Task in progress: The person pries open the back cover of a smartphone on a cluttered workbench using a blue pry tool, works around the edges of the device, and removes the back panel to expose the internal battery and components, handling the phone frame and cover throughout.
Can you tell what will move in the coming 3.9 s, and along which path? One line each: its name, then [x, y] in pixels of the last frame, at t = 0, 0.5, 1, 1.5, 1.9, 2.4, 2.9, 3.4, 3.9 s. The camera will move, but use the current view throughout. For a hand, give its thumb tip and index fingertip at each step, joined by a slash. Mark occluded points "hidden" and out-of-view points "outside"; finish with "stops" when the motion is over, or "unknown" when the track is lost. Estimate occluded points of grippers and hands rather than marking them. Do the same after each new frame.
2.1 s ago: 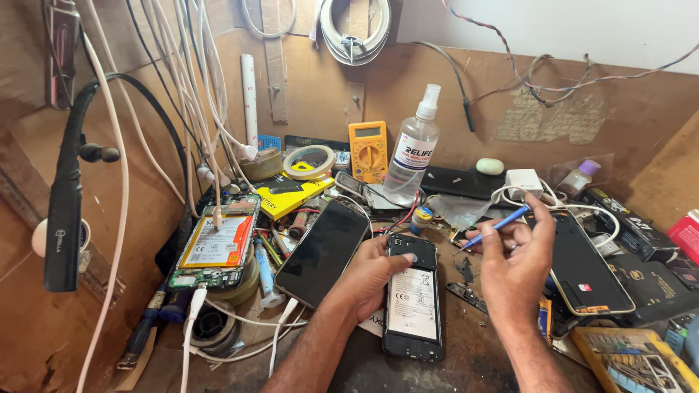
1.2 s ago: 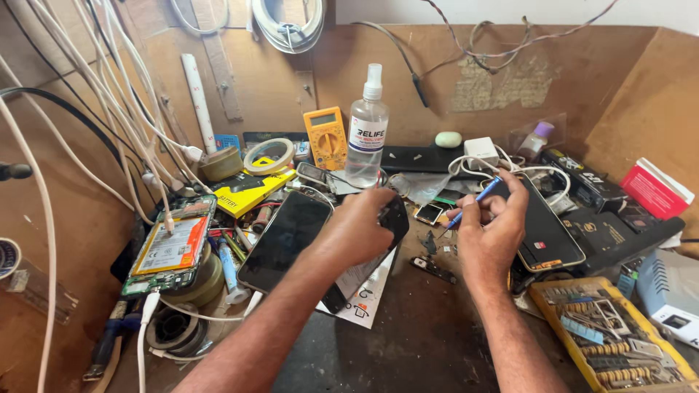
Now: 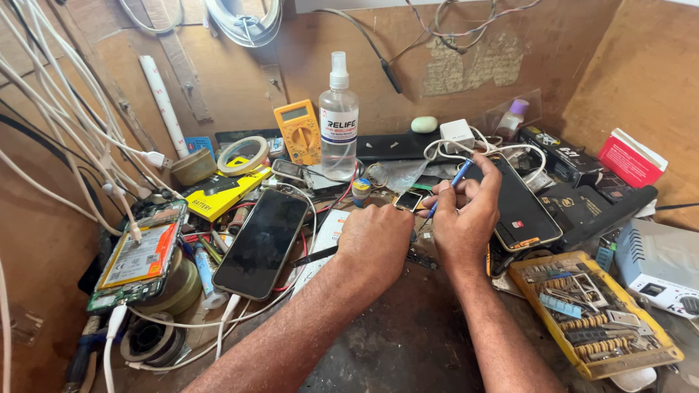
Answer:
black smartphone with exposed white battery: [333, 252] [330, 247] [326, 246] [355, 230] [379, 217] [350, 271] [362, 268] [368, 268] [371, 270]
blue precision screwdriver: [450, 187] [448, 187] [450, 186] [448, 190] [448, 189] [445, 196] [422, 189] [420, 192] [407, 197]
left hand: [389, 244]/[394, 240] [386, 243]/[391, 238] [387, 237]/[392, 234] [388, 229]/[393, 228] [375, 225]/[392, 205] [363, 241]/[366, 219] [362, 248]/[365, 215] [375, 236]/[371, 227] [376, 238]/[370, 229]
right hand: [444, 184]/[472, 153] [443, 185]/[472, 155] [443, 185]/[471, 155] [443, 185]/[470, 155] [444, 185]/[470, 157] [441, 191]/[461, 167] [419, 203]/[421, 186] [416, 188]/[435, 164] [403, 194]/[421, 160]

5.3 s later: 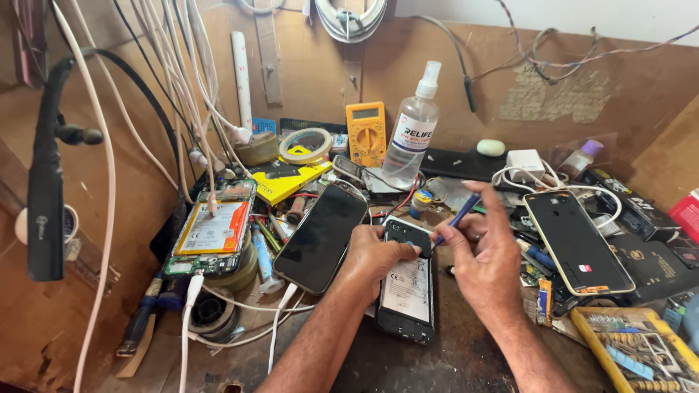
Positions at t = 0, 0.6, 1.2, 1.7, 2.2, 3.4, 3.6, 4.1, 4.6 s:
blue precision screwdriver: [457, 218] [461, 219] [461, 220] [463, 218] [457, 214] [432, 257] [427, 265] [429, 272] [455, 223]
left hand: [417, 253]/[413, 246] [414, 254]/[412, 243] [413, 264]/[412, 238] [415, 263]/[413, 239] [413, 262]/[402, 213] stops
right hand: [444, 229]/[469, 184] [451, 223]/[478, 181] [453, 216]/[474, 185] [461, 217]/[479, 178] [447, 213]/[467, 176] [431, 266]/[432, 252] [436, 275]/[432, 256] [443, 276]/[432, 255] [438, 248]/[449, 224]

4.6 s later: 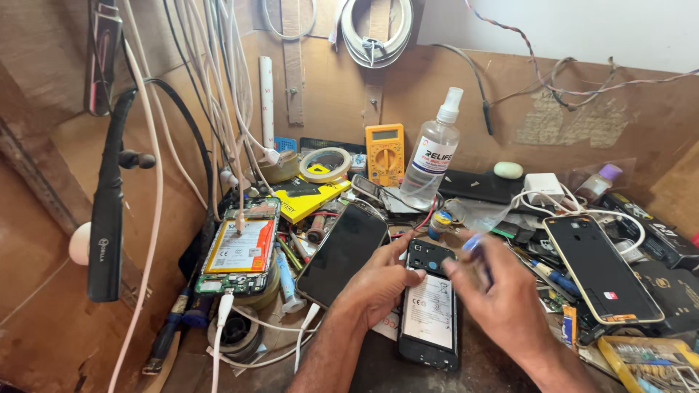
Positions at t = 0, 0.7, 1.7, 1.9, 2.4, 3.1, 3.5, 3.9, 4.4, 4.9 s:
black smartphone with exposed white battery: [429, 307] [429, 307] [408, 299] [405, 275] hidden hidden hidden [408, 274] [407, 297] [418, 302]
blue precision screwdriver: [473, 245] [477, 234] [519, 241] [521, 241] [534, 241] [537, 242] [537, 245] [534, 248] [513, 249] [501, 246]
black plastic motherboard cover: [430, 258] [433, 261] [422, 253] [431, 232] hidden hidden hidden [446, 244] [423, 254] [426, 255]
left hand: [424, 278]/[419, 233] [421, 273]/[421, 239] [409, 264]/[417, 228] [417, 235]/[423, 218] [450, 271]/[454, 259] [457, 273]/[459, 270] [455, 269]/[458, 266] [433, 249]/[445, 239] [409, 264]/[417, 240] [437, 275]/[427, 258]
right hand: [456, 269]/[467, 245] [475, 230]/[484, 215] [519, 235]/[548, 220] [523, 230]/[555, 218] [540, 230]/[572, 222] [544, 230]/[572, 224] [550, 233]/[578, 228] [548, 236]/[573, 231] [523, 237]/[545, 221] [506, 235]/[531, 216]

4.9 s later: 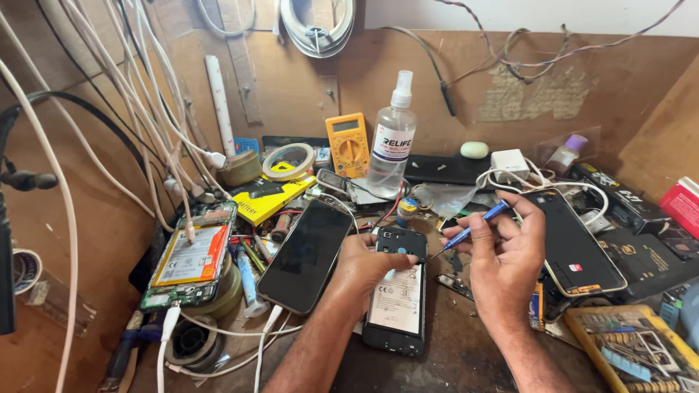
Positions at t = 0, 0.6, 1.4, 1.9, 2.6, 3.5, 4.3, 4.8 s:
black smartphone with exposed white battery: [396, 291] [401, 293] [411, 291] [411, 290] [408, 292] [412, 295] stops
blue precision screwdriver: [470, 228] [466, 225] [446, 251] [437, 248] [474, 260] [447, 243] [440, 290] [442, 289]
left hand: [413, 263]/[403, 246] [415, 264]/[405, 248] [421, 263]/[403, 251] [421, 263]/[404, 248] [416, 267]/[408, 246] [404, 273]/[396, 225] [408, 270]/[405, 223] [407, 269]/[410, 225]
right hand: [473, 217]/[497, 195] [462, 221]/[479, 193] [439, 262]/[439, 254] [437, 261]/[441, 253] [464, 268]/[467, 261] [415, 263]/[415, 229] [425, 273]/[432, 262] [428, 273]/[434, 260]

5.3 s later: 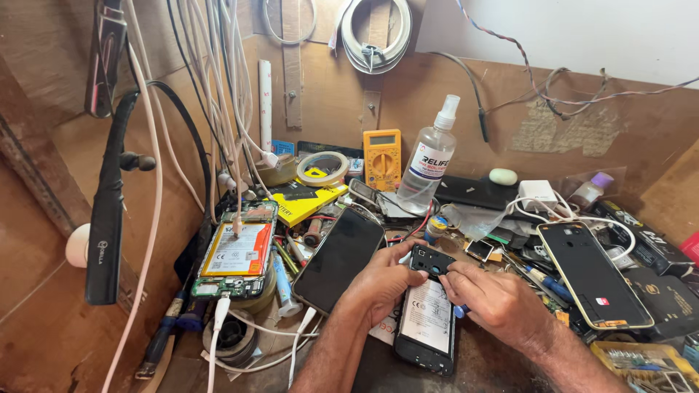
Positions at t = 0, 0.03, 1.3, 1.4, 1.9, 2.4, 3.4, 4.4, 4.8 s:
blue precision screwdriver: [460, 310] [460, 310] [494, 255] [539, 237] [491, 233] [462, 219] [466, 226] [458, 230] [459, 232]
left hand: [425, 277]/[429, 245] [425, 277]/[429, 245] [421, 277]/[428, 246] [420, 279]/[427, 247] [415, 282]/[419, 253] [419, 285]/[429, 254] [421, 284]/[431, 253] [423, 288]/[427, 258] [425, 286]/[435, 258]
right hand: [452, 293]/[454, 278] [452, 293]/[453, 278] [469, 263]/[476, 240] [501, 230]/[504, 238] [494, 216]/[488, 219] [465, 213]/[476, 199] [467, 224]/[487, 197] [448, 238]/[472, 197] [443, 243]/[473, 199]

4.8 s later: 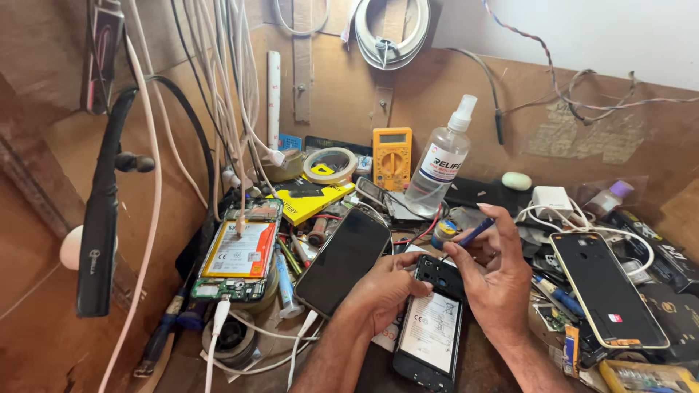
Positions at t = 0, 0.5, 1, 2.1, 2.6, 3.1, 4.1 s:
blue precision screwdriver: [467, 237] [470, 235] [469, 235] [471, 228] [469, 226] [484, 226] [481, 276]
right hand: [450, 247]/[484, 205] [456, 245]/[483, 202] [456, 245]/[485, 203] [467, 236]/[490, 194] [458, 229]/[484, 191] [481, 233]/[515, 187] [450, 291]/[448, 257]

